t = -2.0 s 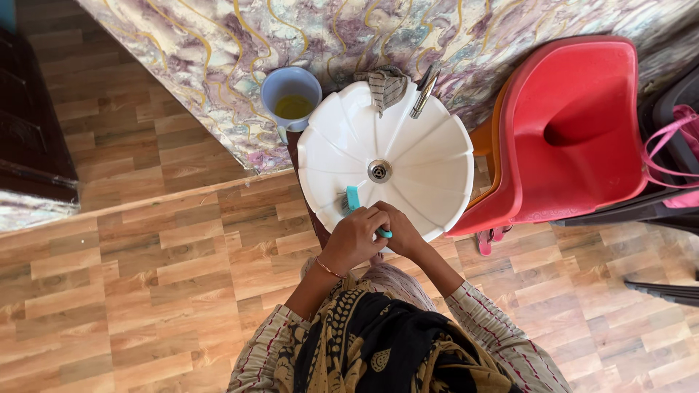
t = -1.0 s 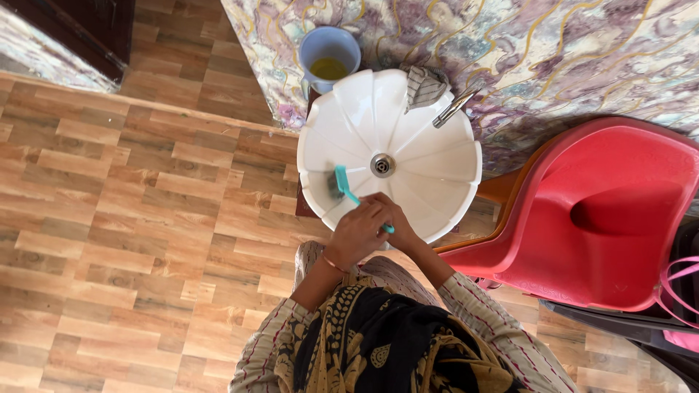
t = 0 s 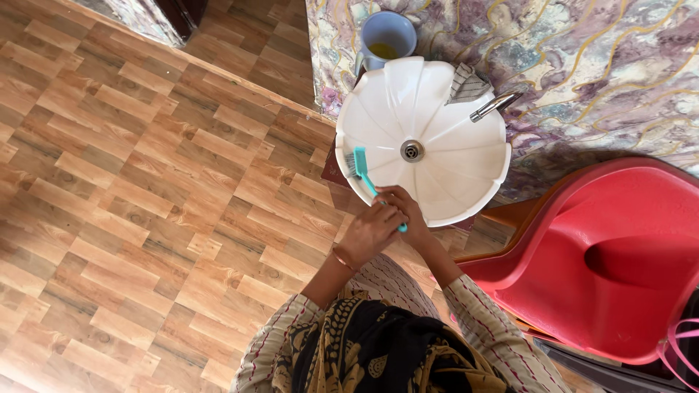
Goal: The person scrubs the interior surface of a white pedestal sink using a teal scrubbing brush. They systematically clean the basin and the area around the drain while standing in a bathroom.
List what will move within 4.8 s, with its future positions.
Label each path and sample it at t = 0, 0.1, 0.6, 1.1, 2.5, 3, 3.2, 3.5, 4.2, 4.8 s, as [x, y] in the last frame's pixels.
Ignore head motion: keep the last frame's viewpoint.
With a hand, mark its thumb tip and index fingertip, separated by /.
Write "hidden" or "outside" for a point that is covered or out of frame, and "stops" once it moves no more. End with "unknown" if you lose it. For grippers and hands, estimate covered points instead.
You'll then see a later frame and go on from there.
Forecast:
teal scrubbing brush: [376, 192] [374, 199] [370, 193] [375, 193] [386, 198] [381, 183] [376, 173] [371, 155] stops
left hand: [398, 231]/[403, 219] [402, 239]/[405, 227] [403, 227]/[403, 216] [409, 224]/[410, 214] [406, 228]/[408, 217] [387, 216]/[391, 207] [378, 205]/[381, 197] [361, 179]/[365, 170] [358, 177]/[362, 169] [350, 161]/[356, 154]
right hand: [381, 215]/[376, 201] [380, 222]/[376, 208] [380, 213]/[372, 199] [386, 213]/[379, 200] [393, 220]/[384, 202] [380, 206]/[378, 190] [374, 198]/[373, 183] [364, 177]/[365, 165] [365, 176]/[366, 164] [361, 172]/[363, 164]

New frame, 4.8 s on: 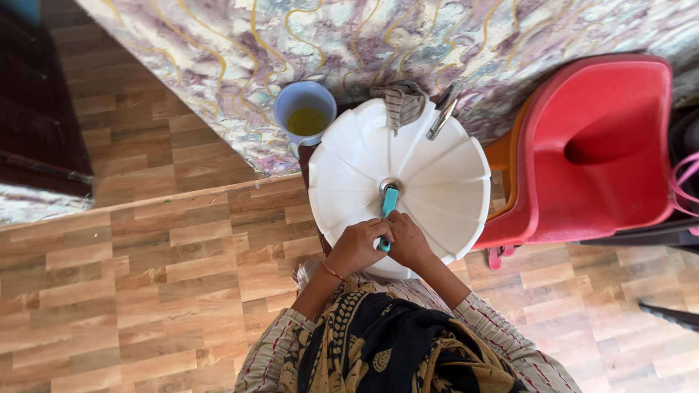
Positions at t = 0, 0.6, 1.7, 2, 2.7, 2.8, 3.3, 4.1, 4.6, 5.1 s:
teal scrubbing brush: [387, 219] [377, 200] [367, 205] [364, 210] [365, 210] [364, 215] [370, 209] [369, 211] [368, 213] [377, 217]
left hand: [385, 247]/[387, 238] [364, 222]/[367, 214] [344, 224]/[348, 214] [342, 225]/[345, 215] [342, 223]/[346, 213] [337, 227]/[343, 216] [356, 223]/[360, 212] [356, 225]/[361, 215] [354, 230]/[360, 220] [355, 211]/[368, 193]
right hand: [386, 237]/[382, 229] [367, 216]/[368, 209] [356, 219]/[358, 212] [352, 226]/[356, 220] [353, 220]/[355, 219] [347, 229]/[352, 227] [355, 219]/[360, 218] [355, 223]/[360, 220] [359, 229]/[365, 227] [376, 234]/[368, 221]

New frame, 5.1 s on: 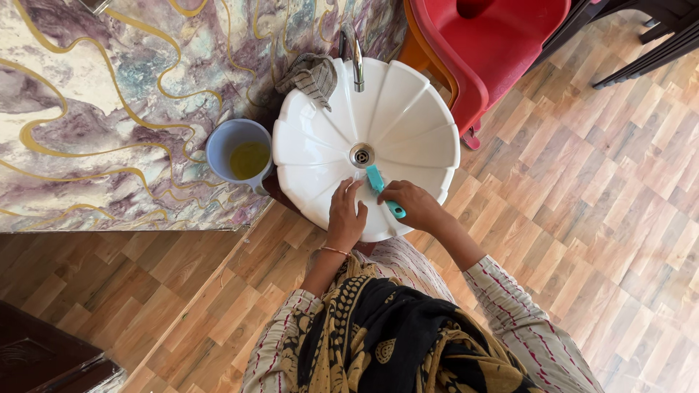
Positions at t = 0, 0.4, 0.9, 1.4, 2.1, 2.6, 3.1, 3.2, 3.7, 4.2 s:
teal scrubbing brush: [384, 193] [404, 186] [413, 189] [429, 190] [417, 185] [423, 186] [425, 185] [412, 177] [421, 187] [426, 200]
left hand: [362, 203]/[360, 181] [383, 202]/[369, 175] [381, 203]/[362, 180] [375, 201]/[363, 178] [375, 204]/[364, 180] [377, 203]/[364, 180] [377, 200]/[365, 179] [377, 202]/[365, 181] [376, 200]/[364, 181] [371, 198]/[360, 181]
right hand: [395, 207]/[380, 203] [416, 205]/[399, 197] [426, 198]/[416, 196] [439, 212]/[437, 200] [420, 197]/[419, 193] [426, 196]/[426, 192] [428, 194]/[427, 191] [413, 188]/[412, 184] [421, 195]/[420, 192] [432, 206]/[429, 205]

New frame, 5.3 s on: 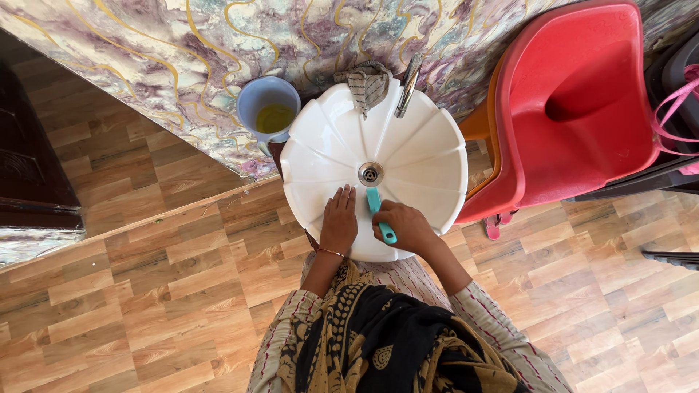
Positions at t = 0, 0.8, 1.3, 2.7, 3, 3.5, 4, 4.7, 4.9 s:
teal scrubbing brush: [380, 217] [385, 226] [384, 221] [398, 204] [403, 197] [397, 208] [408, 212] [407, 205] [398, 199]
left hand: [352, 212]/[353, 188] [352, 210]/[355, 189] [352, 211]/[357, 187] [354, 212]/[358, 189] [353, 212]/[357, 190] [353, 213]/[353, 190] [360, 217]/[348, 194] [365, 218]/[350, 197] [367, 217]/[350, 196]
right hand: [375, 229]/[377, 227] [379, 238]/[382, 236] [376, 234]/[378, 233] [388, 218]/[390, 213] [400, 215]/[398, 211] [396, 222]/[393, 218] [412, 226]/[407, 226] [409, 222]/[409, 216] [402, 214]/[400, 210]

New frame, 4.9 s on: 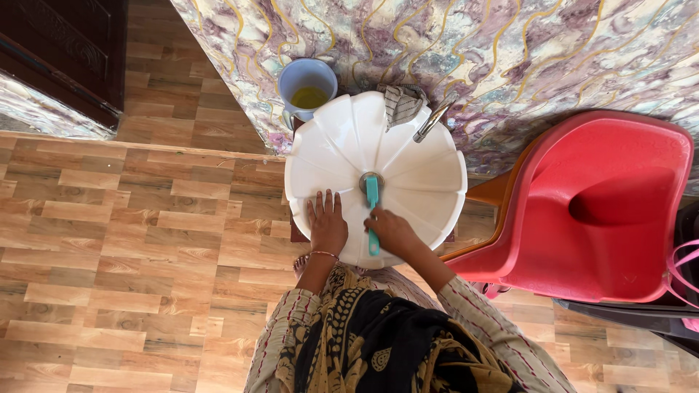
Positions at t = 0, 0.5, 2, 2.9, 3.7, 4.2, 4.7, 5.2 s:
teal scrubbing brush: [372, 216] [369, 194] [359, 179] [371, 172] [379, 189] [389, 183] [403, 185] [402, 193]
right hand: [370, 231]/[369, 226] [373, 207]/[365, 202] [368, 196]/[359, 192] [374, 190]/[368, 183] [380, 202]/[373, 194] [388, 199]/[384, 188] [400, 200]/[399, 194] [401, 208]/[399, 203]

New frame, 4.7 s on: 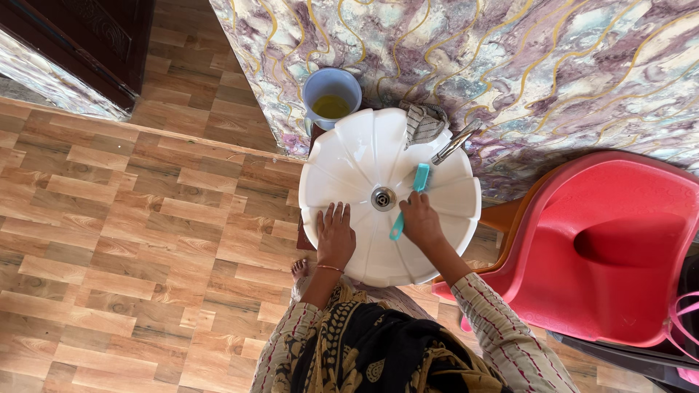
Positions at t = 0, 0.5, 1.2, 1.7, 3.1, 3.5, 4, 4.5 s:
teal scrubbing brush: [411, 202] [409, 210] [402, 222] [411, 216] [415, 221] [404, 224] [407, 217] [404, 215]
left hand: [348, 228]/[345, 205] [348, 227]/[345, 205] [356, 233]/[353, 209] [359, 236]/[357, 208] stops
right hand: [406, 216]/[405, 211] [405, 225]/[404, 219] [400, 235]/[397, 227] [406, 229]/[406, 224] [413, 236]/[411, 232] [400, 237]/[399, 233] [405, 231]/[404, 225] [401, 229]/[399, 223]

